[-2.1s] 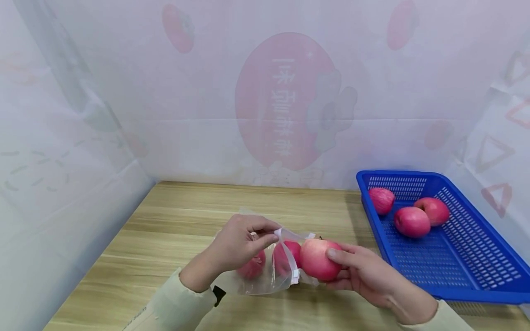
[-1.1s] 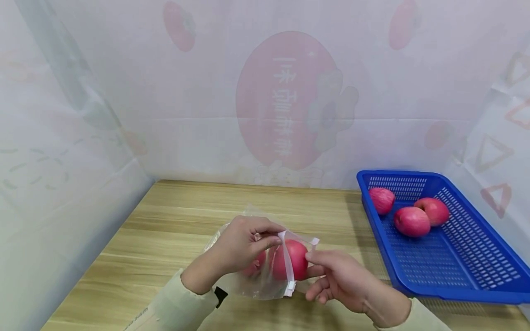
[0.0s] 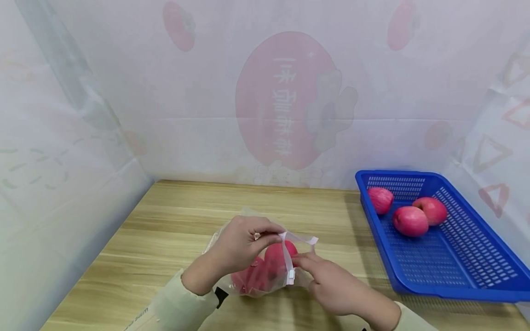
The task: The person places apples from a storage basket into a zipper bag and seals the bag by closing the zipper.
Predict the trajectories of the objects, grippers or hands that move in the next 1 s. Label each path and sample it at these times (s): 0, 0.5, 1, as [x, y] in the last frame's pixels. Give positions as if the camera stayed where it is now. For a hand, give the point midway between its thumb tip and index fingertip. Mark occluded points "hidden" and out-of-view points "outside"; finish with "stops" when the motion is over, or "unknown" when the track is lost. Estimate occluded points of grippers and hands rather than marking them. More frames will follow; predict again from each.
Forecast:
right hand: [288, 267] [346, 224] unknown

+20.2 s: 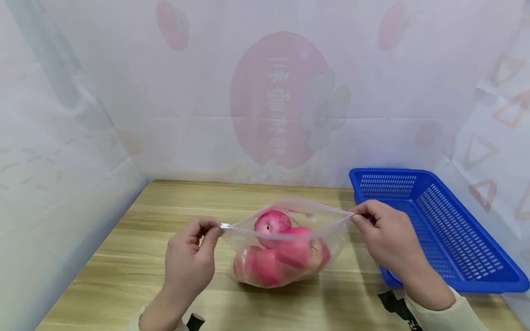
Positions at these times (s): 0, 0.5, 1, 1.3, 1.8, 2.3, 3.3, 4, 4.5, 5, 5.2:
clear plastic zipper bag: [283, 246] [289, 252] [268, 267] [270, 282] [277, 288] [275, 285] [278, 264] [277, 253] [287, 253] [280, 267] [285, 271]
mottled pink-red apple: [273, 227] [275, 234] hidden hidden hidden hidden [276, 239] [266, 229] hidden hidden hidden
left hand: [216, 227] [217, 219] [234, 223] [240, 228] [250, 235] [245, 231] [220, 215] [207, 202] [230, 240] [251, 231] [248, 230]

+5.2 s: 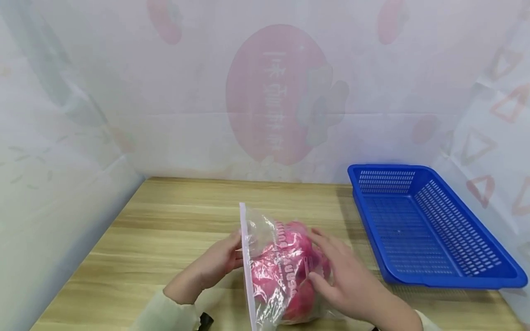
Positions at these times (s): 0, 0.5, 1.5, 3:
clear plastic zipper bag: [283, 270] [280, 265] [282, 250] [284, 218]
left hand: [246, 229] [229, 221] [266, 263] [271, 232]
right hand: [296, 258] [297, 261] [294, 267] [298, 231]

